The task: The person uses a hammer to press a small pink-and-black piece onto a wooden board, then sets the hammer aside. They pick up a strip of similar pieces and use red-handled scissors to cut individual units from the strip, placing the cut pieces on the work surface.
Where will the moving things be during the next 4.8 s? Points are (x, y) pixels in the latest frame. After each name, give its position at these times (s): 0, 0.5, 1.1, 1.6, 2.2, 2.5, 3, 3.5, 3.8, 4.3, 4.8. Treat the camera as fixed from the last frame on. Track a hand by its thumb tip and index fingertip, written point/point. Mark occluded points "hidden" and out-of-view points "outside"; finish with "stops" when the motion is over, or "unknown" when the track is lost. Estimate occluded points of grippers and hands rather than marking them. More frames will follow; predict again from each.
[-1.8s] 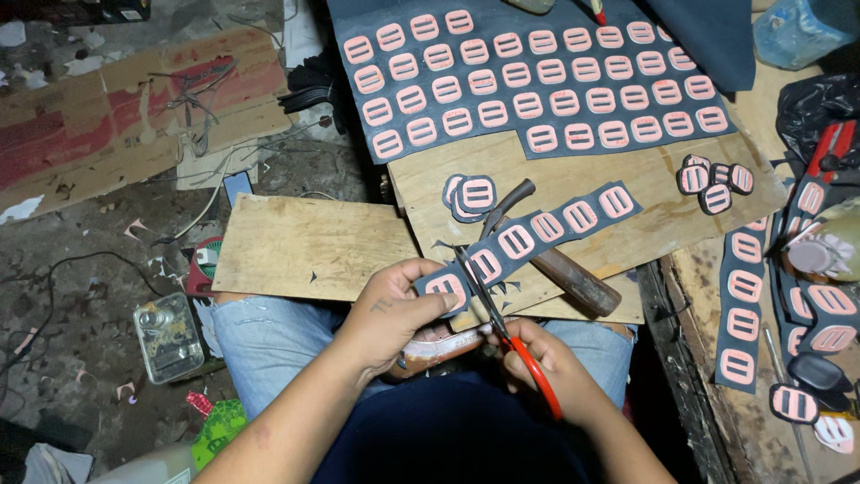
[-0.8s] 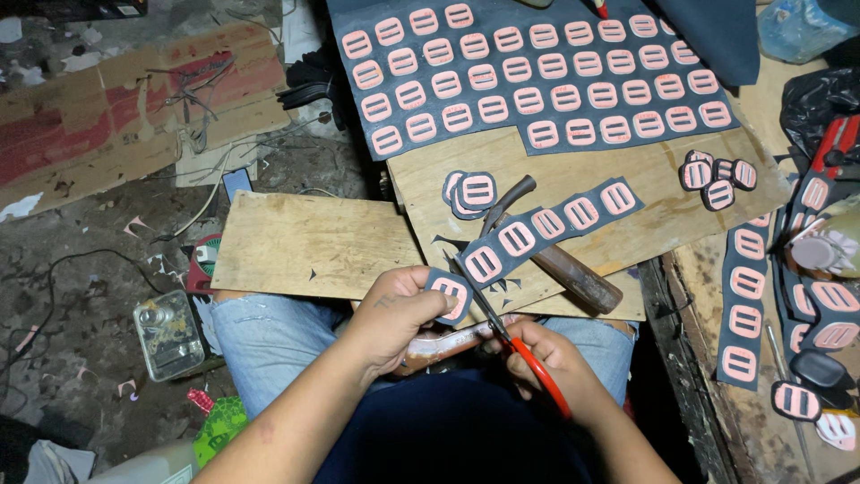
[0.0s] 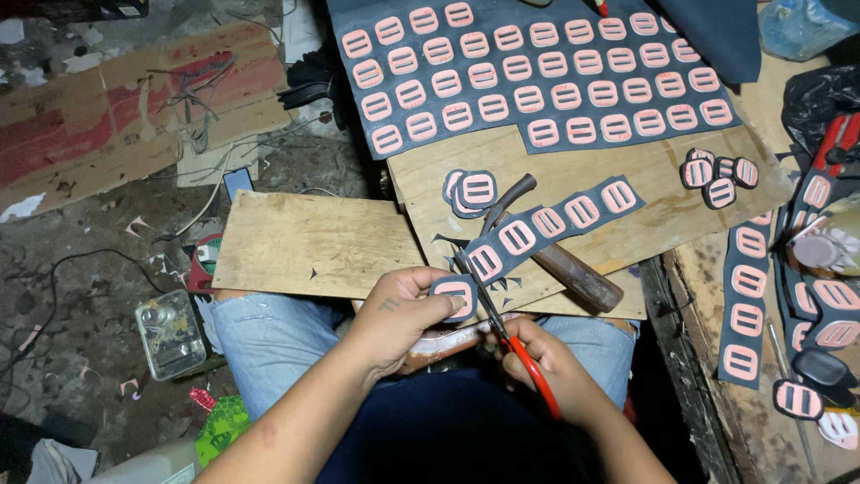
red-handled scissors: (500, 327) (502, 326) (543, 306) (533, 314) (499, 325) (491, 323) (493, 324) (495, 325) (492, 323) (500, 328) (503, 332)
dark strip of pink buckles: (548, 222) (548, 222) (548, 222) (548, 223) (515, 242) (515, 244) (514, 246) (534, 237) stops
pink-and-black buckle piece: (454, 298) (451, 296) (466, 230) (480, 191) stops
left hand: (458, 301)/(470, 290) (455, 301)/(470, 292) (466, 238)/(461, 209) (471, 267)/(450, 235) (435, 274)/(435, 251) (439, 281)/(439, 265) (440, 284)/(439, 269) (443, 287)/(439, 257) (453, 292)/(445, 257) (452, 292)/(441, 251) (446, 294)/(439, 254)
right hand: (506, 362)/(491, 342) (511, 360)/(501, 350) (547, 337)/(534, 337) (545, 352)/(523, 347) (505, 356)/(497, 353) (492, 356)/(494, 350) (500, 353)/(494, 352) (496, 354)/(483, 344) (491, 350)/(481, 338) (507, 359)/(494, 351) (515, 370)/(516, 363)

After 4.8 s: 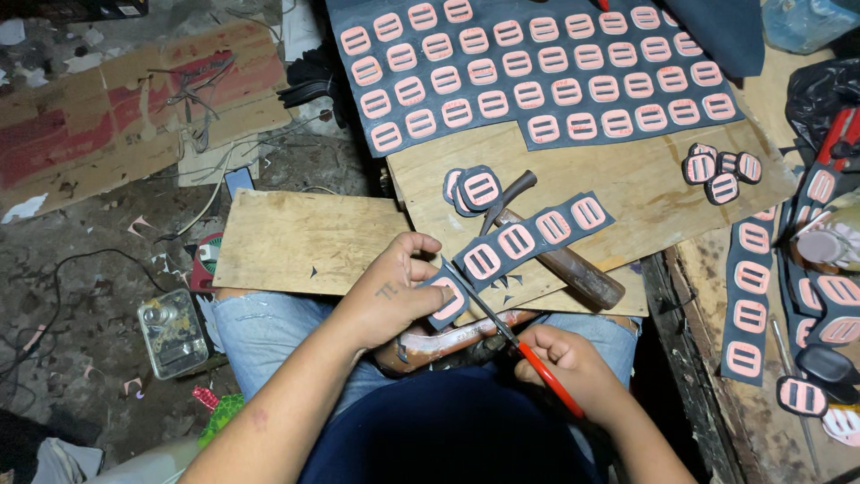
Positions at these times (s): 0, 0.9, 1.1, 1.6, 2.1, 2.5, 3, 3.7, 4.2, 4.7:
pink-and-black buckle piece: (445, 297) (457, 291) (453, 291) (445, 293) (452, 296) (451, 297) (443, 297) (454, 296) (449, 304) (475, 342)
left hand: (446, 292)/(439, 251) (464, 291)/(474, 286) (460, 292)/(472, 288) (453, 295)/(457, 286) (459, 296)/(465, 284) (459, 296)/(470, 290) (454, 296)/(453, 282) (463, 302)/(471, 289) (455, 315)/(465, 300) (487, 356)/(489, 343)
right hand: (517, 367)/(518, 361) (504, 350)/(492, 334) (511, 355)/(501, 346) (516, 357)/(504, 340) (500, 358)/(488, 337) (504, 356)/(491, 343) (516, 357)/(508, 345) (503, 353)/(492, 335) (514, 356)/(512, 339) (505, 347)/(518, 311)

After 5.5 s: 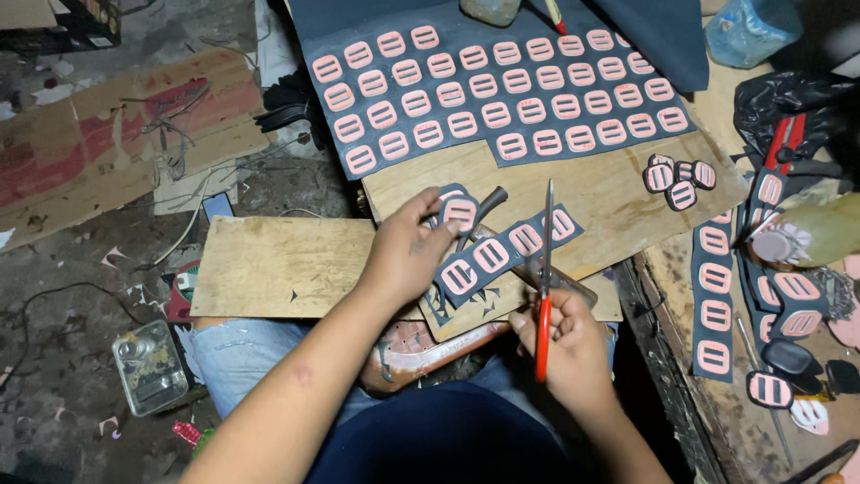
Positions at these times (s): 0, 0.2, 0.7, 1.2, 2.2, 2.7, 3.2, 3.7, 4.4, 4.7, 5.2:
red-handled scissors: (544, 289) (538, 299) (494, 355) (472, 334) (477, 337) (474, 336) (481, 336) (486, 340) (480, 335) (483, 336) (488, 340)
dark strip of pink buckles: (508, 247) (508, 247) (474, 243) (473, 268) (475, 272) (497, 258) stops
pink-and-black buckle piece: hidden hidden hidden hidden (422, 303) (434, 309) (431, 311) (426, 307) (434, 316) (430, 310) (426, 301)
left hand: (455, 230)/(444, 204) (445, 252)/(422, 233) (429, 270)/(425, 261) (421, 293)/(423, 280) (421, 300)/(423, 287) (436, 311)/(449, 301) (433, 314)/(450, 306) (429, 308)/(439, 302) (436, 317)/(445, 303) (424, 309)/(426, 284) (421, 296)/(421, 281)
right hand: (519, 321)/(533, 302) (517, 333)/(524, 315) (511, 394)/(505, 388) (480, 374)/(478, 367) (485, 367)/(480, 366) (474, 364)/(463, 351) (491, 365)/(479, 362) (496, 376)/(496, 371) (492, 370)/(479, 362) (495, 373)/(488, 366) (498, 383)/(497, 374)

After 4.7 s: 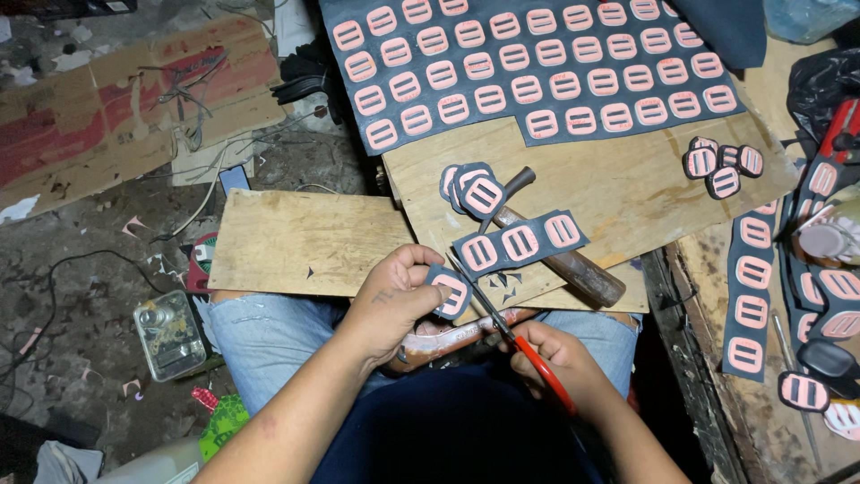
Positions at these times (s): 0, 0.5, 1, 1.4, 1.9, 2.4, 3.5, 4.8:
dark strip of pink buckles: (520, 242) (520, 242) (520, 242) (520, 242) (520, 242) (520, 242) (520, 242) (492, 256)
pink-and-black buckle piece: (449, 293) (445, 283) (458, 288) (454, 289) (456, 289) (447, 287) (456, 288) (467, 167)
left hand: (443, 292)/(445, 266) (440, 279)/(440, 263) (466, 284)/(472, 280) (464, 288)/(473, 282) (460, 295)/(473, 285) (447, 291)/(465, 283) (462, 285)/(470, 284) (455, 274)/(462, 263)
right hand: (511, 359)/(504, 352) (513, 368)/(513, 359) (499, 351)/(491, 331) (509, 350)/(492, 336) (510, 352)/(494, 340) (515, 362)/(510, 355) (528, 355)/(522, 352) (505, 358)/(499, 349)

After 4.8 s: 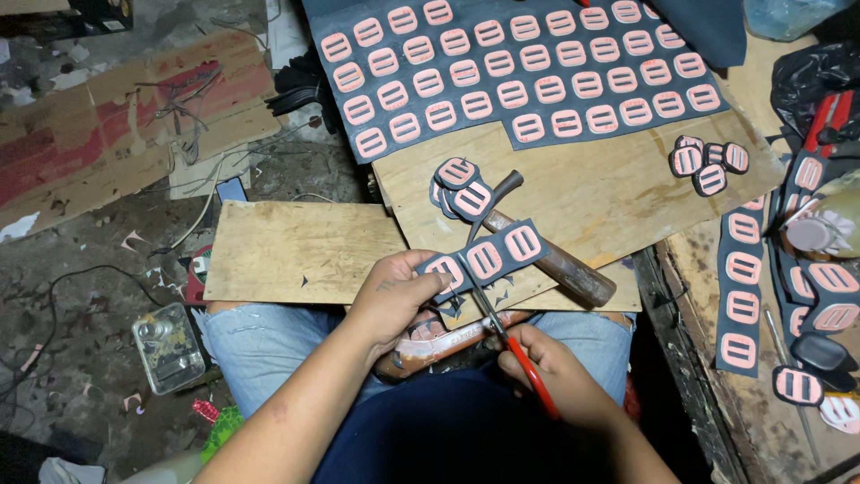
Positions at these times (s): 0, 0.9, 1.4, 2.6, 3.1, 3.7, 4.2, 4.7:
dark strip of pink buckles: (484, 259) (504, 252) stops
pink-and-black buckle piece: (445, 276) (446, 284) (452, 298) (451, 305) (441, 297) (451, 294) (455, 297) (453, 303)
left hand: (448, 278)/(456, 267) (449, 287)/(456, 273) (455, 302)/(463, 292) (457, 305)/(467, 297) (446, 300)/(452, 289) (458, 306)/(460, 284) (462, 312)/(471, 296) (455, 315)/(476, 298)

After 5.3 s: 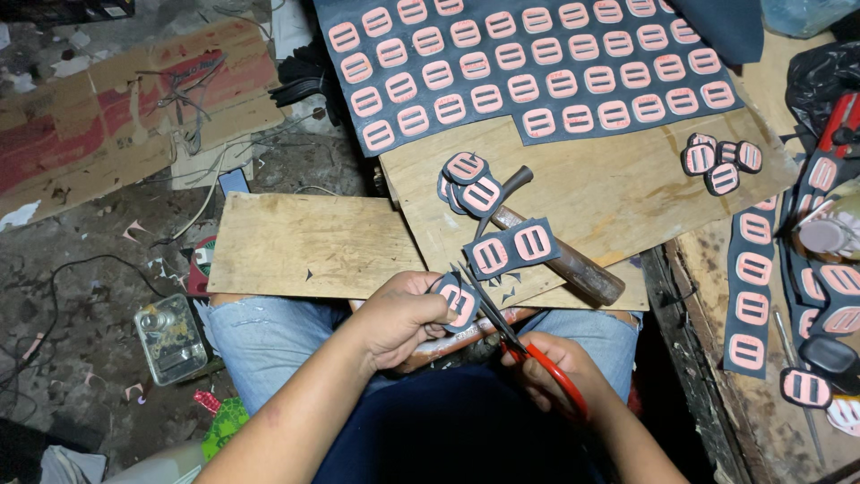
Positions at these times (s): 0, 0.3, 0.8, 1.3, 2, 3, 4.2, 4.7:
red-handled scissors: (508, 333) (521, 319) (533, 298) (545, 303) (501, 318) (532, 311) (500, 323) (504, 321)
pink-and-black buckle piece: (454, 302) (462, 313) (466, 317) (437, 287) (460, 293) (471, 315) (456, 273) (460, 287)
left hand: (451, 312)/(469, 304) (458, 328)/(472, 308) (466, 324)/(478, 311) (441, 293)/(446, 277) (462, 300)/(477, 285) (470, 327)/(482, 304) (453, 274)/(448, 267) (455, 287)/(453, 275)
right hand: (524, 361)/(511, 365) (512, 362)/(510, 338) (501, 347)/(512, 310) (524, 345)/(527, 316) (507, 358)/(491, 338) (507, 362)/(510, 319) (498, 362)/(488, 336) (510, 351)/(493, 345)

